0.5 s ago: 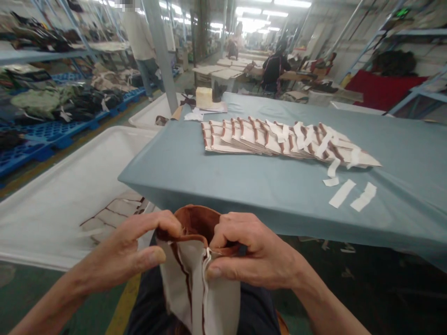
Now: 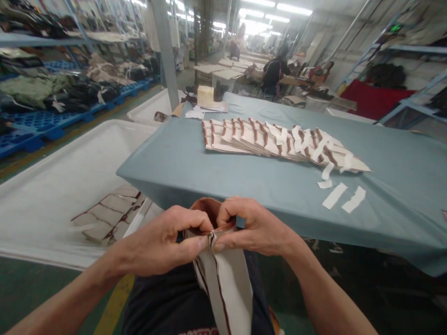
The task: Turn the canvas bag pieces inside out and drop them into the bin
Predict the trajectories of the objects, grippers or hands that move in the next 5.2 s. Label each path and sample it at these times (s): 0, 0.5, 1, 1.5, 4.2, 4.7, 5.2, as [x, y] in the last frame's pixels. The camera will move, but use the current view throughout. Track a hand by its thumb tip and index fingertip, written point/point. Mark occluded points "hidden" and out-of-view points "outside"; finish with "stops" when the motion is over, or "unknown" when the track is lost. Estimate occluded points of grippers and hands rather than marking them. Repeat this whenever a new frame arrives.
cream canvas bag piece with brown trim: [223, 272] [210, 274] [213, 284] [211, 285] hidden hidden [230, 210]
white fabric strip: [275, 133] [275, 133] [275, 133] [275, 133] [269, 124] [278, 115] [275, 149]
left hand: [201, 237]/[201, 250] [196, 243]/[196, 265] [200, 248]/[189, 272] [198, 251]/[195, 274] unknown
right hand: [205, 250]/[230, 235] [191, 266]/[219, 247] [206, 254]/[222, 260] [214, 254]/[225, 259] [269, 129]/[273, 129] [279, 109]/[281, 117] [267, 145]/[269, 161]

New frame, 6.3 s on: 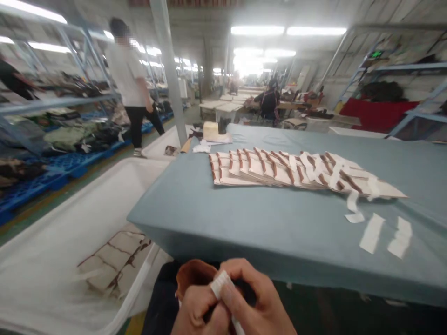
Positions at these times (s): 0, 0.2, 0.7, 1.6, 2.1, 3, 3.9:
cream canvas bag piece with brown trim: [199, 293] [203, 308] outside outside outside outside outside
white fabric strip: [223, 287] [226, 292] [232, 307] [247, 331] [236, 314] outside outside

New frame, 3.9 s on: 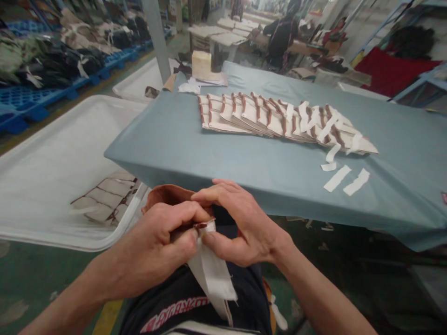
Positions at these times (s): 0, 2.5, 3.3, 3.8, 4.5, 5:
cream canvas bag piece with brown trim: [199, 256] [193, 248] [102, 196] stops
cream canvas bag piece with brown trim: [206, 114] [206, 114] [206, 114] [206, 114] [206, 112] [197, 125]
cream canvas bag piece with brown trim: [217, 114] [217, 114] [217, 114] [217, 114] [217, 114] [214, 126]
white fabric strip: [215, 265] [160, 286] hidden hidden hidden hidden
left hand: [191, 230]/[201, 242] [158, 238]/[152, 265] unknown
right hand: [203, 232]/[194, 217] [165, 250]/[191, 261] [192, 183]/[191, 185] [308, 180]/[298, 195] [260, 157]/[258, 162] [219, 138]/[222, 130]

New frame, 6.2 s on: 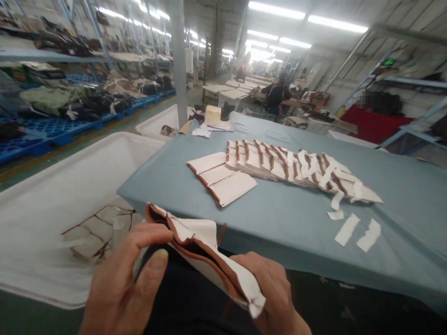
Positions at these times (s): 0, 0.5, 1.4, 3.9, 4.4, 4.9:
cream canvas bag piece with brown trim: [203, 256] [225, 301] [223, 307] hidden hidden [246, 240]
white fabric strip: [290, 161] [290, 161] [290, 161] [290, 161] [289, 152] [258, 197]
left hand: [162, 256]/[175, 248] [211, 282]/[219, 284] [211, 280]/[219, 294] unknown
right hand: [234, 275]/[225, 264] [243, 297]/[243, 292] [226, 294]/[229, 290] [300, 153]/[304, 154] [285, 149]/[288, 148] [266, 192]/[261, 199]

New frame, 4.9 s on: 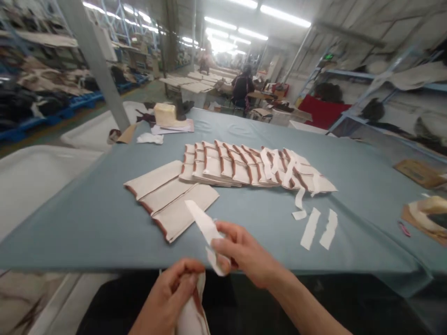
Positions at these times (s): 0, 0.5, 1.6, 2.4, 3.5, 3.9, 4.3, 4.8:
cream canvas bag piece with brown trim: [191, 307] outside outside outside outside outside outside hidden
white fabric strip: [207, 233] outside outside outside outside outside outside outside
left hand: [201, 268]/[203, 277] outside outside outside outside outside outside unknown
right hand: [205, 242]/[206, 243] outside outside outside outside outside outside unknown

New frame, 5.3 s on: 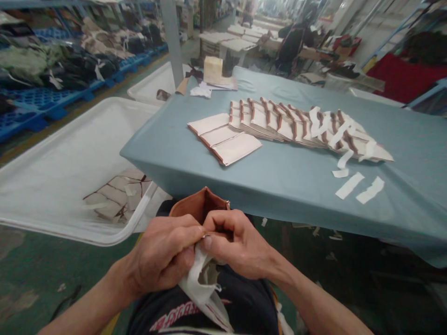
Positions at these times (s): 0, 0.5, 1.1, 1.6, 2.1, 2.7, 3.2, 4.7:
cream canvas bag piece with brown trim: [201, 251] [198, 254] [206, 251] [210, 255] [230, 268] [224, 274] [223, 261] [202, 262]
white fabric strip: [198, 276] [204, 271] [206, 278] [193, 275] [205, 290] [197, 300] [197, 277] [132, 262]
left hand: [189, 240]/[209, 243] [196, 228]/[197, 247] [219, 240]/[179, 254] [187, 227]/[173, 252] [217, 238]/[216, 238] [215, 231]/[209, 241] [205, 219]/[205, 234] [164, 207]/[168, 224]
right hand: [201, 247]/[217, 245] [219, 242]/[222, 249] [206, 242]/[212, 251] [219, 260]/[241, 237] [223, 256]/[238, 242] [222, 243]/[238, 241] [229, 232]/[236, 239] [221, 262]/[243, 247]

